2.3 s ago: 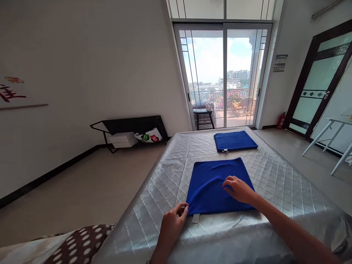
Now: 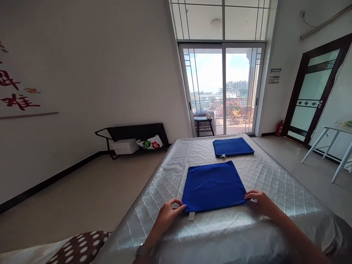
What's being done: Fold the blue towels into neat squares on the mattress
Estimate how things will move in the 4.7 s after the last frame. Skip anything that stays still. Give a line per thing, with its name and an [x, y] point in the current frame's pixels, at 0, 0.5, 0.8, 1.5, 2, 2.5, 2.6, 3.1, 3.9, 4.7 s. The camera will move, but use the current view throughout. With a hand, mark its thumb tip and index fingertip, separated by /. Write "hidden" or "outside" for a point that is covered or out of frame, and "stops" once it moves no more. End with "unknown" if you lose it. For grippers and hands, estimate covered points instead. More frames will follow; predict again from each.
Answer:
left hand: [188, 204]/[183, 206] [185, 205]/[184, 209] [182, 209]/[181, 213] [222, 170]/[219, 166] [194, 174]/[190, 169] [209, 174]/[206, 168] [214, 177]/[210, 171] [202, 171]/[196, 166] [200, 174]/[194, 170] [198, 174]/[191, 169]
right hand: [246, 200]/[242, 202] [232, 174]/[228, 174] [224, 168]/[227, 163] stops

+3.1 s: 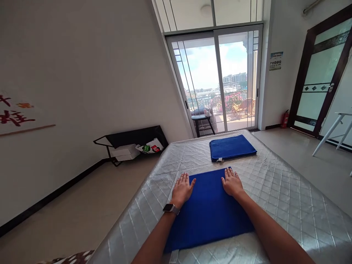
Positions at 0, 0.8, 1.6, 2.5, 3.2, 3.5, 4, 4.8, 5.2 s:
left hand: [195, 179]/[189, 174] [193, 183]/[187, 178] [191, 184]/[184, 178] [202, 179]/[195, 173] [189, 182]/[183, 177] [190, 181]/[183, 177] [190, 181]/[184, 175] [191, 192]/[184, 185] [185, 194]/[178, 188]
right hand: [222, 176]/[225, 168] [223, 176]/[226, 168] [222, 175]/[226, 167] [223, 175]/[226, 167] [223, 175]/[227, 167] [224, 175]/[227, 167] [225, 181]/[228, 172] stops

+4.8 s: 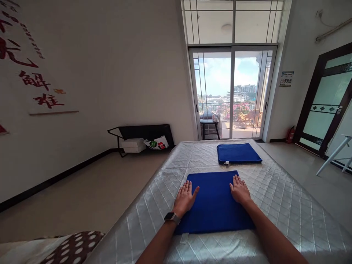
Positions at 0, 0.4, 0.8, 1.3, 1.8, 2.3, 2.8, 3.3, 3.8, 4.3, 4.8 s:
left hand: [198, 188]/[191, 182] [193, 189]/[186, 184] [193, 189]/[186, 183] [239, 198]/[236, 188] unknown
right hand: [230, 183]/[233, 175] [231, 184]/[234, 177] [235, 199]/[238, 188] [236, 202]/[235, 190] [235, 200]/[235, 189] [234, 210]/[237, 197] [236, 212]/[235, 198] [234, 211]/[237, 198] [233, 198]/[235, 187] [232, 193]/[234, 184] [233, 193]/[235, 184]

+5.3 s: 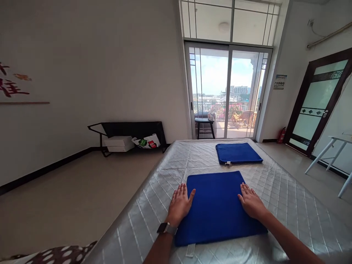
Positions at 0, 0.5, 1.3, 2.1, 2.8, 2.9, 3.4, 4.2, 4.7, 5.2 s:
left hand: [193, 191]/[185, 184] [194, 192]/[187, 184] [226, 178]/[223, 173] [200, 179]/[194, 174] [217, 179]/[214, 172] [229, 181]/[229, 173] [200, 181]/[197, 175] [199, 180]/[193, 174] [235, 184]/[231, 175] [197, 183]/[190, 177]
right hand: [238, 193]/[240, 183] [232, 177]/[234, 171] stops

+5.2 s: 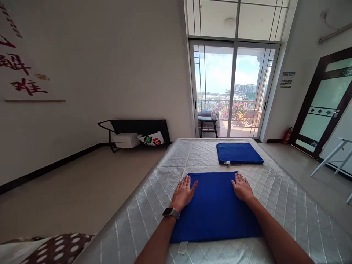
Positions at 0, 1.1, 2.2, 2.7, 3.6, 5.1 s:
left hand: [195, 182]/[189, 176] [199, 179]/[192, 173] [198, 202]/[194, 190] [191, 208]/[189, 194] [238, 216]/[235, 199] [178, 238]/[180, 238]
right hand: [232, 180]/[236, 172] [236, 193]/[239, 183] [236, 193]/[239, 183] [239, 202]/[240, 189] [241, 217]/[241, 202] [254, 227]/[248, 232]

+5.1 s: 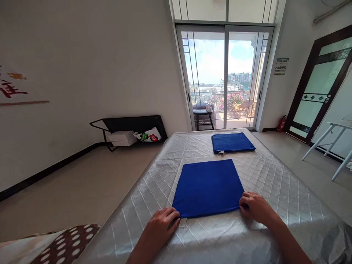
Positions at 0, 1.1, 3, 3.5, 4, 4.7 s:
blue towel: [210, 187] [213, 184] outside [232, 118] [231, 141] [234, 134]
left hand: [179, 217]/[181, 217] [174, 213]/[180, 207] [170, 209]/[172, 200] [205, 99]/[204, 105] [215, 151]/[217, 151] [212, 137]/[213, 136]
right hand: [244, 203]/[239, 207] [255, 191]/[249, 188] outside/[340, 218] [263, 96]/[262, 97] [252, 146]/[250, 147] [260, 132]/[257, 131]

